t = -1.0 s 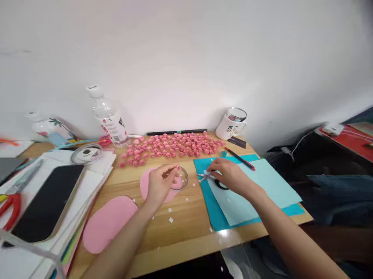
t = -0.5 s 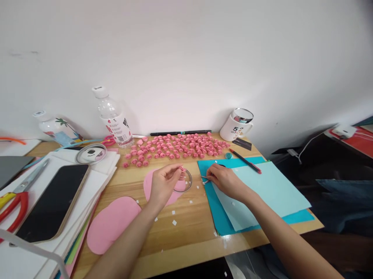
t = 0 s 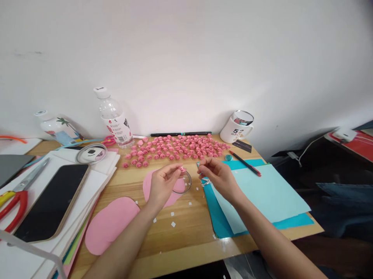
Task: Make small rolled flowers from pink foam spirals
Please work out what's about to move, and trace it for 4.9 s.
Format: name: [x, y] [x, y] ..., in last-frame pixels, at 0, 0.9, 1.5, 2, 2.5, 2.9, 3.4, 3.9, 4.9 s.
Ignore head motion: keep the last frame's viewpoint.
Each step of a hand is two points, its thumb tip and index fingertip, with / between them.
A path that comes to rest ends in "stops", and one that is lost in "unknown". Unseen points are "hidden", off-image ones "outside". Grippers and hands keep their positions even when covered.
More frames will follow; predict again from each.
tiny white piece of tape: [198, 164] [184, 166] [180, 164] [180, 164] hidden hidden hidden hidden hidden
left hand: [182, 170]/[183, 166] [178, 168]/[179, 163] [177, 167]/[176, 161] [176, 167]/[177, 161] [176, 168]/[176, 161] [180, 169]/[182, 164] [179, 169]/[180, 163] [180, 170]/[183, 167] [180, 169]/[182, 166]
right hand: [201, 167]/[202, 169] [186, 163]/[187, 170] [184, 164]/[182, 170] [184, 164]/[180, 167] [180, 164]/[184, 167] [184, 165]/[184, 166] [184, 166]/[187, 166] [185, 166]/[183, 169] [186, 166]/[182, 168]

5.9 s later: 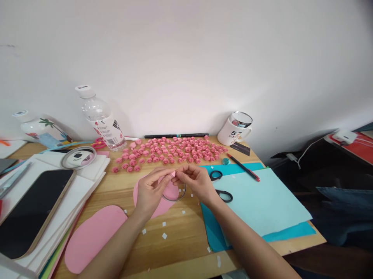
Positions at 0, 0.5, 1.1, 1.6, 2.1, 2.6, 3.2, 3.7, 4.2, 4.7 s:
left hand: [173, 176]/[176, 173] [173, 176]/[176, 173] [173, 177]/[174, 171] [173, 177]/[176, 172] [172, 177]/[174, 171] [168, 173]/[167, 167] [171, 175]/[170, 169] [171, 176]/[171, 169] [169, 173]/[169, 167] [170, 174]/[171, 169]
right hand: [177, 173]/[177, 176] [178, 176]/[178, 171] [177, 176]/[176, 172] [178, 175]/[177, 175] [180, 175]/[178, 175] [180, 178]/[179, 181] [180, 175]/[174, 173] [181, 176]/[174, 174] [190, 170]/[189, 171] [181, 175]/[174, 174]

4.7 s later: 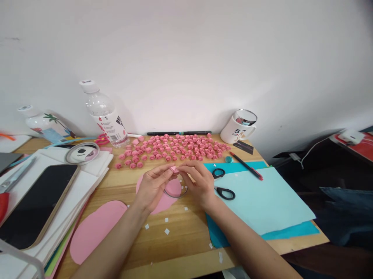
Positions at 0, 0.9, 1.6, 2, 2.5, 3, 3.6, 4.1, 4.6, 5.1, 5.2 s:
left hand: [173, 171]/[174, 166] [176, 173]/[175, 168] [175, 173]/[174, 168] [175, 173]/[172, 171] [176, 173]/[173, 172] [176, 172]/[176, 169] [177, 174]/[176, 169] [177, 174]/[176, 171] [177, 175]/[179, 173] [175, 172]/[175, 171] [176, 172]/[176, 171]
right hand: [184, 171]/[177, 170] [184, 173]/[177, 173] [183, 173]/[181, 174] [181, 175]/[174, 173] [177, 177]/[174, 174] [181, 174]/[176, 170] stops

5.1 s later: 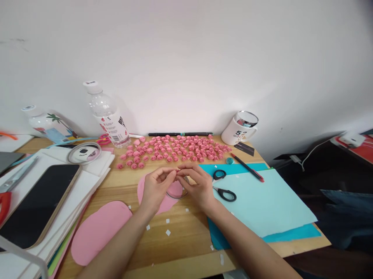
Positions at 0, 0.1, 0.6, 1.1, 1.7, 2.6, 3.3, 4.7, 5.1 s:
small pink rolled foam flower: [177, 172] [177, 172] [177, 156] [148, 137] [146, 139] hidden hidden hidden hidden
thin roll of double-sided tape: [177, 186] [177, 186] [177, 186] [177, 186] [177, 186] [177, 186] [176, 175] [185, 182] [187, 182]
left hand: [177, 173]/[177, 172] [178, 173]/[178, 172] [161, 166]/[161, 160] [148, 164]/[146, 155] [153, 163]/[156, 170] [147, 163]/[164, 177] [142, 159]/[166, 159] [174, 170]/[173, 172] [142, 166]/[171, 186]
right hand: [182, 175]/[178, 177] [182, 175]/[177, 177] [179, 156]/[179, 157] [148, 137]/[149, 138] [148, 140]/[148, 140] [179, 157]/[173, 159] [186, 185]/[182, 183] [180, 191]/[173, 190] [181, 192]/[174, 194]

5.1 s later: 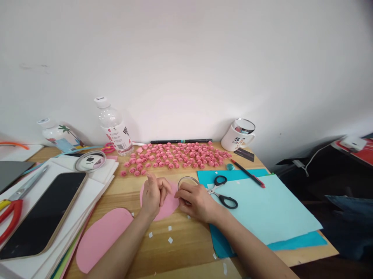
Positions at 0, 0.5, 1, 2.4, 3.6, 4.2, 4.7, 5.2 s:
thin roll of double-sided tape: [189, 188] [188, 190] [186, 195] [186, 196] [188, 195] [190, 201] [184, 192] [183, 192]
left hand: [146, 173]/[173, 193] [141, 169]/[165, 160] [136, 170]/[160, 155] [170, 192]/[159, 163] [164, 200]/[164, 185] [152, 189]/[159, 184] [159, 188]/[164, 187] [176, 202]/[182, 204]
right hand: [183, 198]/[176, 201] [183, 199]/[177, 201] [181, 192]/[179, 195] [204, 164]/[180, 175] [186, 172]/[179, 180] [184, 168]/[180, 183] [179, 161]/[173, 172] [189, 176]/[183, 187]

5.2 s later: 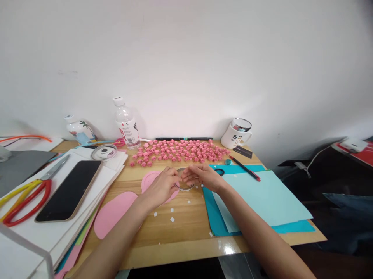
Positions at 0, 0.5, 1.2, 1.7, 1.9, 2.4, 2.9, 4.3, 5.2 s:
thin roll of double-sided tape: [184, 179] [189, 171] [184, 165] [180, 164] [179, 164] [183, 166] [188, 166] hidden [187, 167]
pink foam spiral: [156, 184] [156, 184] [156, 184] [156, 184] [156, 184] [156, 184] [157, 184] [172, 174] [179, 181]
left hand: [178, 187]/[183, 189] [183, 175]/[187, 175] [184, 177]/[186, 175] [182, 176]/[184, 174] [182, 175]/[183, 174] [185, 178]/[185, 176] [170, 171]/[173, 166] [174, 169]/[173, 160] [179, 170]/[178, 165]
right hand: [189, 165]/[184, 175] [203, 157]/[201, 158] [193, 167]/[195, 166] [195, 164]/[195, 173] [192, 171]/[193, 170] [192, 171]/[192, 172] [188, 176]/[189, 175] [185, 176]/[183, 163] [186, 178]/[185, 172]

